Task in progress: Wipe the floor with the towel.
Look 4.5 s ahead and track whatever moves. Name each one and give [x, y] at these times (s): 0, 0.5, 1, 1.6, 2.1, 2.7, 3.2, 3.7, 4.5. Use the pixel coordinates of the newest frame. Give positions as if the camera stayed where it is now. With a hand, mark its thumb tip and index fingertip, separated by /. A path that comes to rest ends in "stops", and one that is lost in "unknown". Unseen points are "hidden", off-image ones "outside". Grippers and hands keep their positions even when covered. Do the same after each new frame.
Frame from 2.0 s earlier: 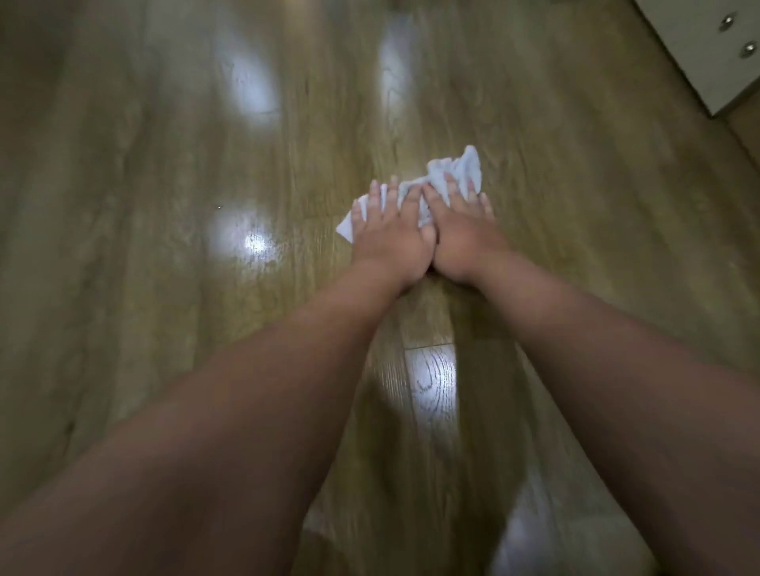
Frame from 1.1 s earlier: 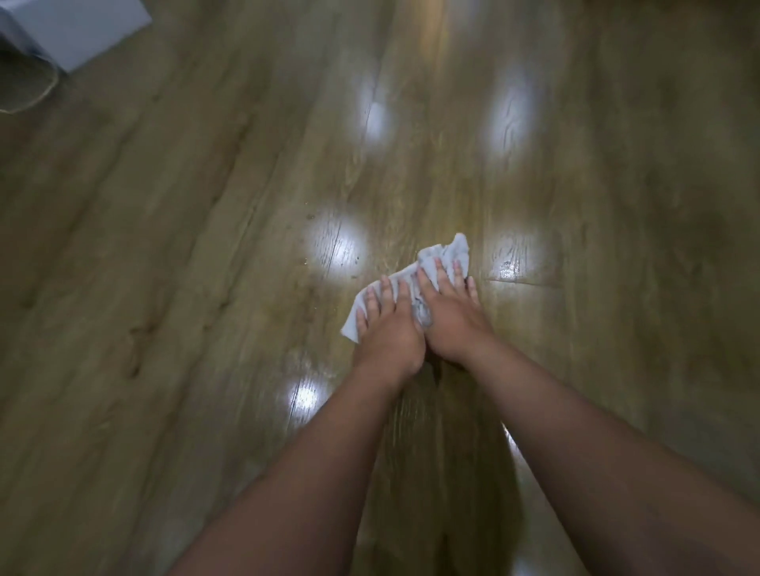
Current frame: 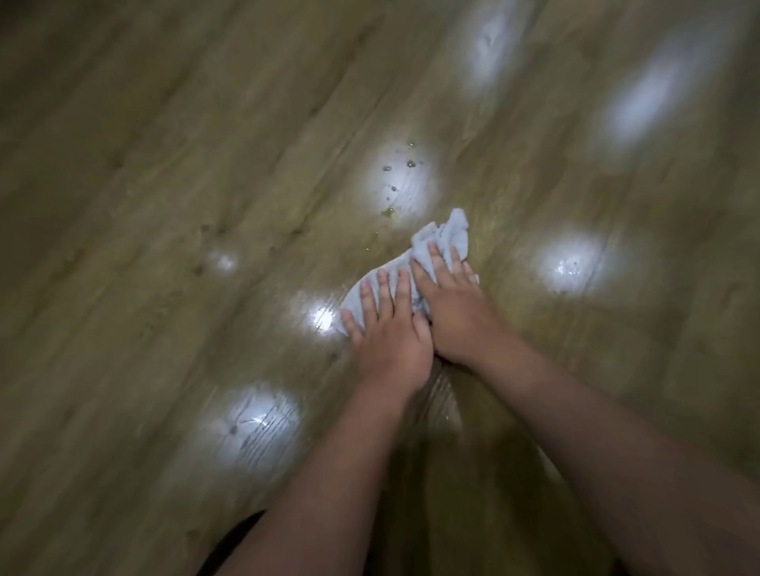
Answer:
white towel: [412, 277] [394, 232] [289, 245] [290, 291] [223, 293] [189, 171] [109, 152] [110, 157] [124, 155]
left hand: [413, 308]/[399, 268] [401, 265]/[385, 229] [294, 267]/[273, 236] [296, 324]/[270, 291] [231, 320]/[206, 288] [196, 188]/[176, 172] [116, 155]/[95, 150] [118, 167]/[93, 157] [140, 172]/[118, 158]
right hand: [414, 303]/[415, 254] [396, 262]/[401, 216] [294, 264]/[291, 222] [307, 318]/[293, 272] [235, 320]/[221, 275] [199, 191]/[191, 154] [120, 162]/[102, 131] [125, 171]/[104, 144] [149, 178]/[128, 144]

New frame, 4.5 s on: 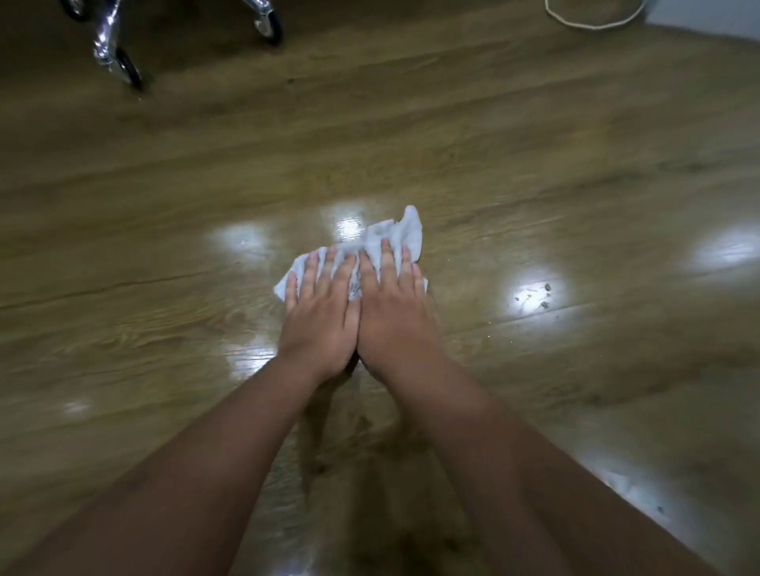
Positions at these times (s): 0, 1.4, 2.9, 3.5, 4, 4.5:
white towel: [356, 264] [467, 261] [622, 574] [690, 543] outside outside
left hand: [355, 297]/[349, 257] [463, 286]/[459, 247] outside/[609, 549] outside/[685, 503] outside outside
right hand: [358, 304]/[371, 253] [468, 288]/[488, 247] outside/[634, 565] [649, 569]/[729, 531] [752, 524]/outside outside

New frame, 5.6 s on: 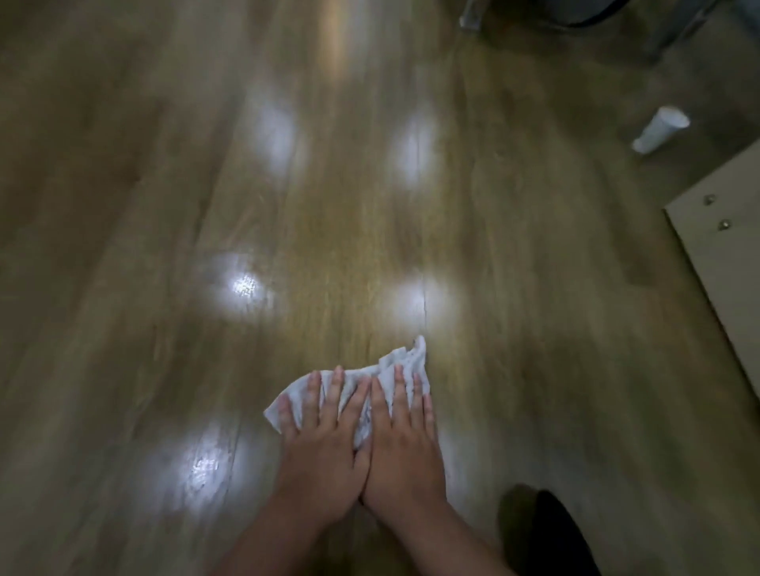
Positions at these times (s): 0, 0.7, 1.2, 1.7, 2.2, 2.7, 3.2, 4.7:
white towel: [362, 392] [457, 266] [368, 340] [302, 270] [207, 197] [82, 205] outside outside
left hand: [370, 442]/[364, 391] [461, 284]/[456, 255] [361, 369]/[351, 325] [303, 289]/[289, 257] [210, 210]/[191, 187] [91, 216]/[64, 199] outside outside
right hand: [361, 429]/[385, 375] [442, 290]/[472, 252] [357, 364]/[371, 315] [301, 296]/[307, 251] [210, 227]/[205, 178] [92, 229]/[75, 187] outside outside

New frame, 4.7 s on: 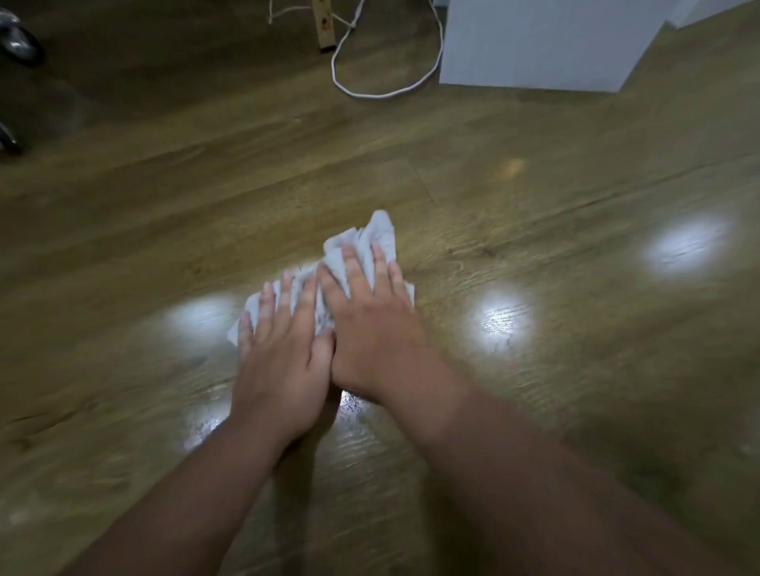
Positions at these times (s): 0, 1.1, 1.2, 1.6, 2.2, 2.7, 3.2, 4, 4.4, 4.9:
white towel: [322, 289] [305, 352] [323, 368] [330, 374] [582, 410] outside [252, 538] [127, 312] [119, 314] [95, 366]
left hand: [327, 316]/[315, 268] [310, 387]/[292, 330] [327, 409]/[306, 348] [336, 404]/[315, 349] [589, 452]/[570, 382] outside outside/[235, 503] [118, 337]/[110, 292] [110, 340]/[105, 297] [92, 399]/[80, 351]
right hand: [322, 320]/[323, 256] [311, 386]/[311, 318] [327, 410]/[323, 339] [336, 412]/[330, 342] [586, 455]/[591, 382] outside outside/[267, 487] [123, 358]/[133, 286] [124, 349]/[131, 289] [101, 403]/[108, 336]

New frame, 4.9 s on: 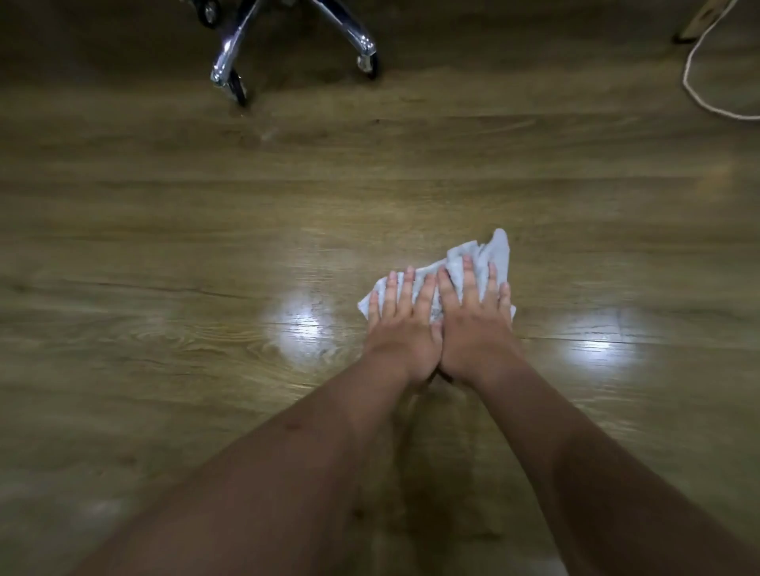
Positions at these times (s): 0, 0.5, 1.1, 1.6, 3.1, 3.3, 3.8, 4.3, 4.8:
white towel: [438, 286] [439, 293] [313, 268] [228, 244] [190, 252] [133, 252] [176, 202] [279, 319] [276, 349]
left hand: [438, 311]/[428, 270] [437, 326]/[430, 276] [298, 290]/[303, 249] [227, 270]/[226, 231] [175, 277]/[188, 238] [119, 275]/[133, 240] [177, 221]/[178, 188] [246, 342]/[284, 306] [239, 372]/[283, 345]
right hand: [435, 314]/[447, 267] [436, 324]/[449, 274] [301, 290]/[328, 252] [229, 272]/[238, 227] [180, 279]/[207, 247] [119, 274]/[144, 238] [176, 227]/[193, 187] [251, 346]/[296, 327] [242, 372]/[289, 353]

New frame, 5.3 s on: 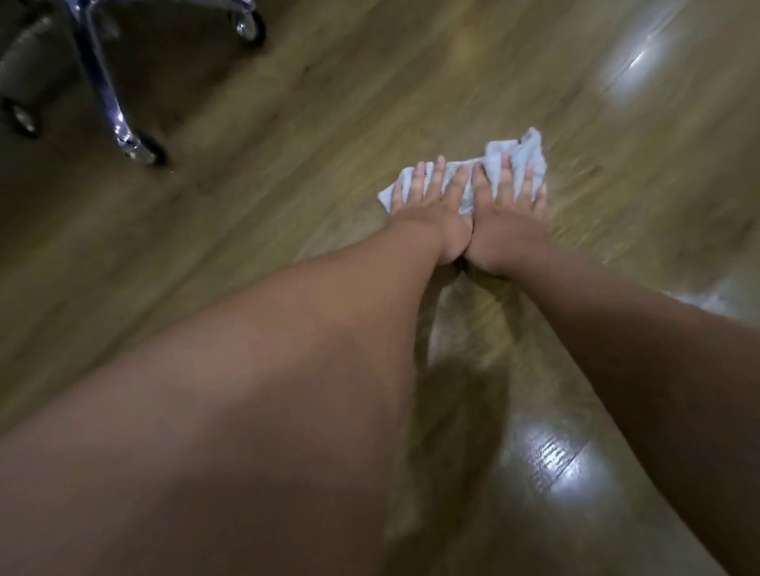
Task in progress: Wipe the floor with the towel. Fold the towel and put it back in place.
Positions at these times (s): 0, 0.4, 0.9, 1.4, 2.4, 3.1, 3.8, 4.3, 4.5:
white towel: [469, 181] [472, 359] [469, 299] [465, 439] hidden hidden hidden hidden hidden
left hand: [470, 206]/[460, 167] [474, 403]/[466, 339] [456, 329]/[463, 278] [450, 462]/[454, 401] unknown
right hand: [453, 222]/[482, 166] [462, 406]/[486, 342] [448, 351]/[483, 283] [506, 456]/[491, 417] unknown

